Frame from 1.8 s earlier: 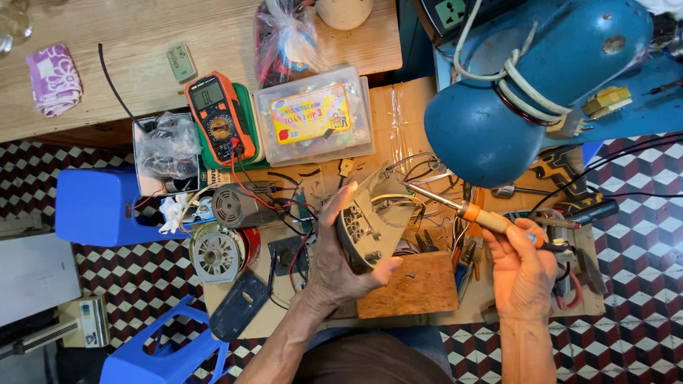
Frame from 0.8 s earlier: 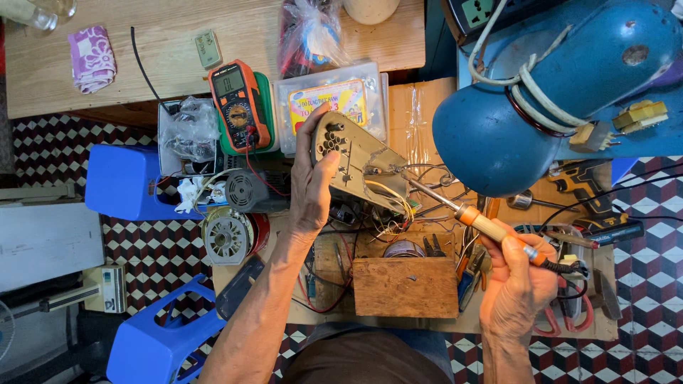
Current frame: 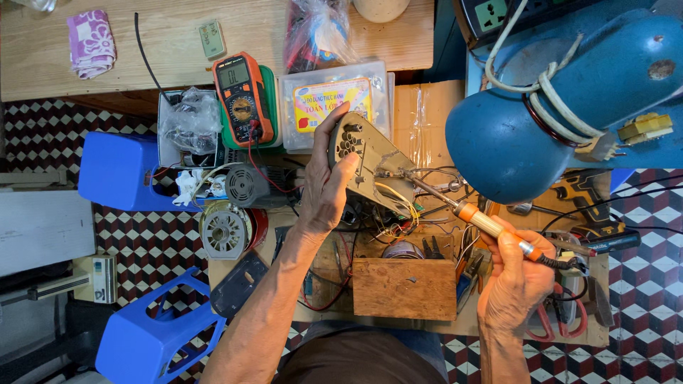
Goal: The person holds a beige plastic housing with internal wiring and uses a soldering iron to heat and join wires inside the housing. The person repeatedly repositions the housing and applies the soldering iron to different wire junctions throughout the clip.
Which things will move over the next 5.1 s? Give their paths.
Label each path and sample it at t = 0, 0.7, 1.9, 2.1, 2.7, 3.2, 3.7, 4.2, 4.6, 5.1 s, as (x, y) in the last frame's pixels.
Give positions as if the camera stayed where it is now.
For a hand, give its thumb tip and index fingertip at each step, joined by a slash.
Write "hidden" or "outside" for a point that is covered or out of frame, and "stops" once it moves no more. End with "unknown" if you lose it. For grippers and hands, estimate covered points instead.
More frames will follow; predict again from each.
beige plastic housing with wiring: (371, 167) (376, 165) (399, 239) (397, 236) (379, 234) (379, 234) (379, 233) (377, 233) (379, 234) (375, 199)
orange-handled soldering iron: (480, 220) (487, 218) (527, 265) (514, 247) (479, 219) (480, 211) (475, 210) (473, 207) (470, 206) (504, 234)
left hand: (349, 159)/(343, 108) (355, 158)/(347, 107) (421, 293)/(405, 204) (419, 291)/(401, 204) (410, 293)/(380, 200) (408, 294)/(380, 203) (407, 296)/(382, 203) (406, 294)/(382, 202) (407, 295)/(383, 202) (404, 230)/(381, 159)
right hand: (509, 235)/(519, 233) (516, 234)/(526, 231) (570, 276)/(560, 283) (555, 256)/(552, 259) (516, 221)/(520, 224) (512, 208)/(520, 212) (506, 209)/(511, 210) (504, 205)/(506, 206) (500, 206)/(505, 206) (540, 244)/(532, 248)

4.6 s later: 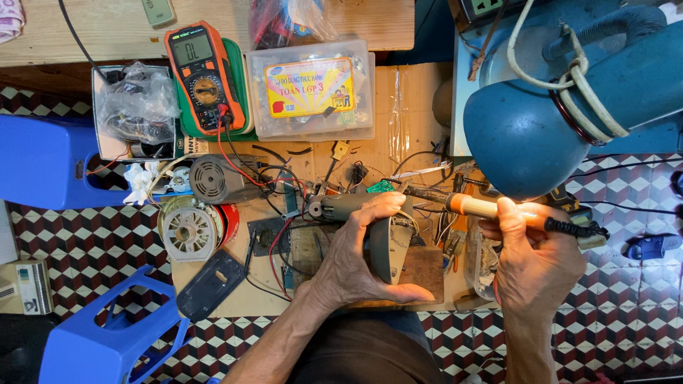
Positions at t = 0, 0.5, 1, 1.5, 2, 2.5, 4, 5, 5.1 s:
beige plastic housing with wiring: (388, 243) (384, 208) (361, 141) (372, 135) (370, 130) (368, 129) (364, 139) stops
orange-handled soldering iron: (477, 206) (510, 232) (490, 225) (468, 203) (459, 195) (461, 191) (473, 204) (454, 201) (455, 201)
left hand: (421, 304)/(393, 210) (418, 240)/(388, 163) (327, 116)/(323, 71) (341, 104)/(340, 64) (340, 101)/(341, 62) (338, 98)/(340, 60) (346, 117)/(344, 74) (351, 129)/(344, 83) (352, 129)/(345, 83)
right hand: (510, 207)/(512, 206) (547, 242)/(538, 245) (526, 251)/(527, 239) (490, 226)/(495, 215) (479, 215)/(483, 204) (484, 210)/(489, 201) (498, 224)/(504, 213) (473, 220)/(480, 209) (474, 219)/(479, 208)

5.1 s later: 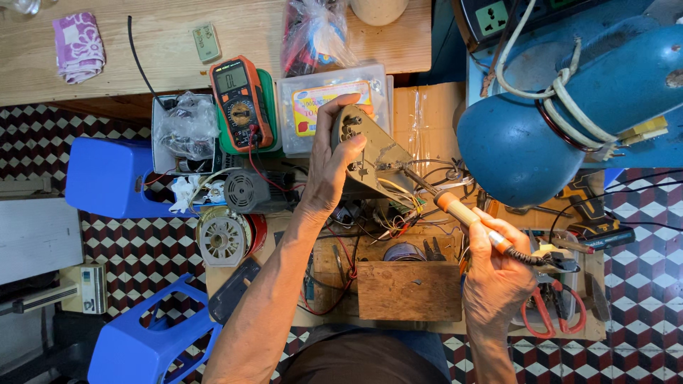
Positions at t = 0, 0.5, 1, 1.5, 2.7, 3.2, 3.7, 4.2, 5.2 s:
beige plastic housing with wiring: (370, 155) (371, 157) (376, 179) (390, 225) (389, 235) stops
orange-handled soldering iron: (460, 211) (461, 210) (461, 214) (474, 230) (472, 235) (478, 237) (481, 238) (479, 242) (482, 245)
left hand: (358, 141)/(355, 101) (359, 145)/(357, 103) (368, 179)/(360, 131) (399, 245)/(379, 190) (404, 260)/(386, 204) (405, 260)/(387, 203) stops
right hand: (478, 228)/(485, 219) (481, 227)/(487, 218) (483, 228)/(487, 219) (494, 240)/(503, 232) (496, 247)/(504, 242) (503, 250)/(510, 243) (509, 256)/(515, 248) (502, 260)/(510, 248) (506, 262)/(514, 254)

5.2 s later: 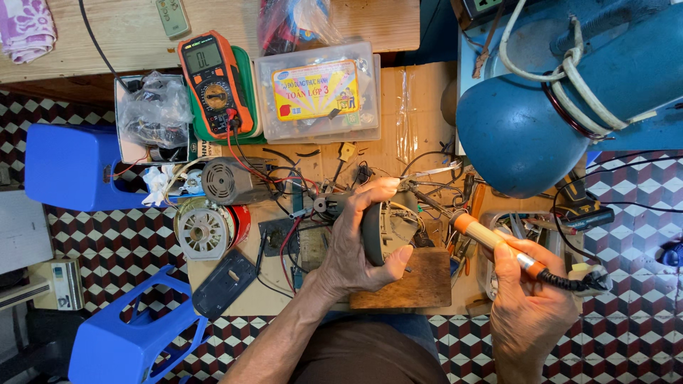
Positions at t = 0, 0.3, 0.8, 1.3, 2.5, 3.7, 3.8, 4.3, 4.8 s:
beige plastic housing with wiring: (390, 226) (389, 226) (389, 226) (388, 166) (399, 130) (429, 151) (423, 164) (411, 178) (421, 161)
orange-handled soldering iron: (480, 233) (481, 233) (481, 230) (495, 226) (472, 209) (555, 279) (556, 288) (539, 342) (481, 294)
left hand: (406, 251)/(388, 193) (406, 252)/(386, 193) (406, 252)/(387, 193) (385, 159)/(380, 114) (401, 68)/(412, 55) (449, 125)/(439, 74) (445, 143)/(432, 82) (443, 109)/(459, 126) (463, 80)/(474, 96)
right hand: (504, 249)/(513, 240) (506, 250)/(511, 245) (507, 246)/(513, 237) (522, 248)/(530, 239) (490, 233)/(497, 221) (593, 307)/(588, 306) (595, 317)/(592, 319) (577, 378)/(577, 365) (494, 327)/(504, 317)

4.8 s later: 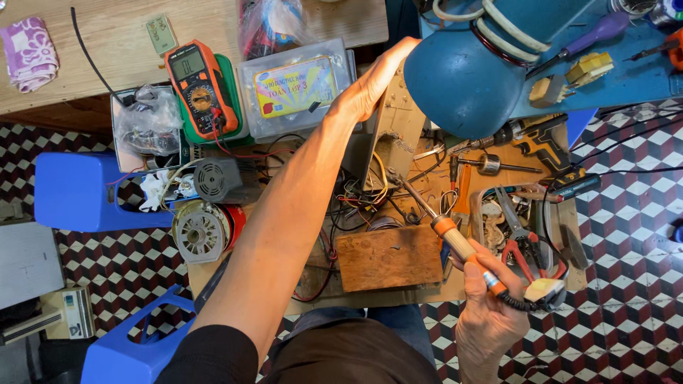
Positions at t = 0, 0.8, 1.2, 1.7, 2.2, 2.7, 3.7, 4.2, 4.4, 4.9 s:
beige plastic housing with wiring: (392, 128) (390, 118) (390, 116) (389, 113) (392, 125) (392, 122) (376, 122) (366, 127) (363, 128) (361, 130)
orange-handled soldering iron: (455, 239) (442, 213) (445, 211) (483, 219) (464, 303) (461, 307) (450, 318) (447, 331) (443, 332) (426, 335)
left hand: (416, 42)/(434, 61) (413, 41)/(429, 47) (413, 39)/(427, 54) (402, 35)/(418, 34) (385, 62)/(396, 45) (390, 67)/(399, 47) (359, 71)/(365, 49) (339, 73)/(352, 70) (337, 76)/(349, 69) (334, 78)/(347, 75)
right hand: (470, 268)/(479, 258) (458, 232)/(464, 222) (462, 231)/(469, 220) (512, 239)/(509, 237) (491, 325)/(495, 318) (485, 330)/(494, 327) (466, 348)/(477, 341) (459, 360)/(470, 353) (453, 364)/(463, 358) (423, 366)/(428, 369)

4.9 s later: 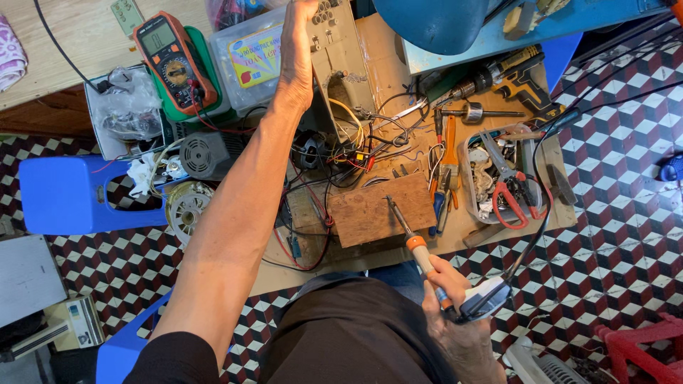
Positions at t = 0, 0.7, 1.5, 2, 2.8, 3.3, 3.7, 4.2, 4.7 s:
orange-handled soldering iron: (422, 255) (450, 243) (465, 235) (469, 229) (469, 228) (469, 228) (477, 232) (472, 242) (456, 248)
right hand: (423, 284)/(427, 283) (472, 266)/(476, 257) (492, 247)/(495, 241) (499, 237)/(496, 234) (498, 235)/(495, 230) (500, 238)/(498, 233) (508, 247)/(511, 240) (499, 263)/(507, 254) (473, 277)/(483, 267)

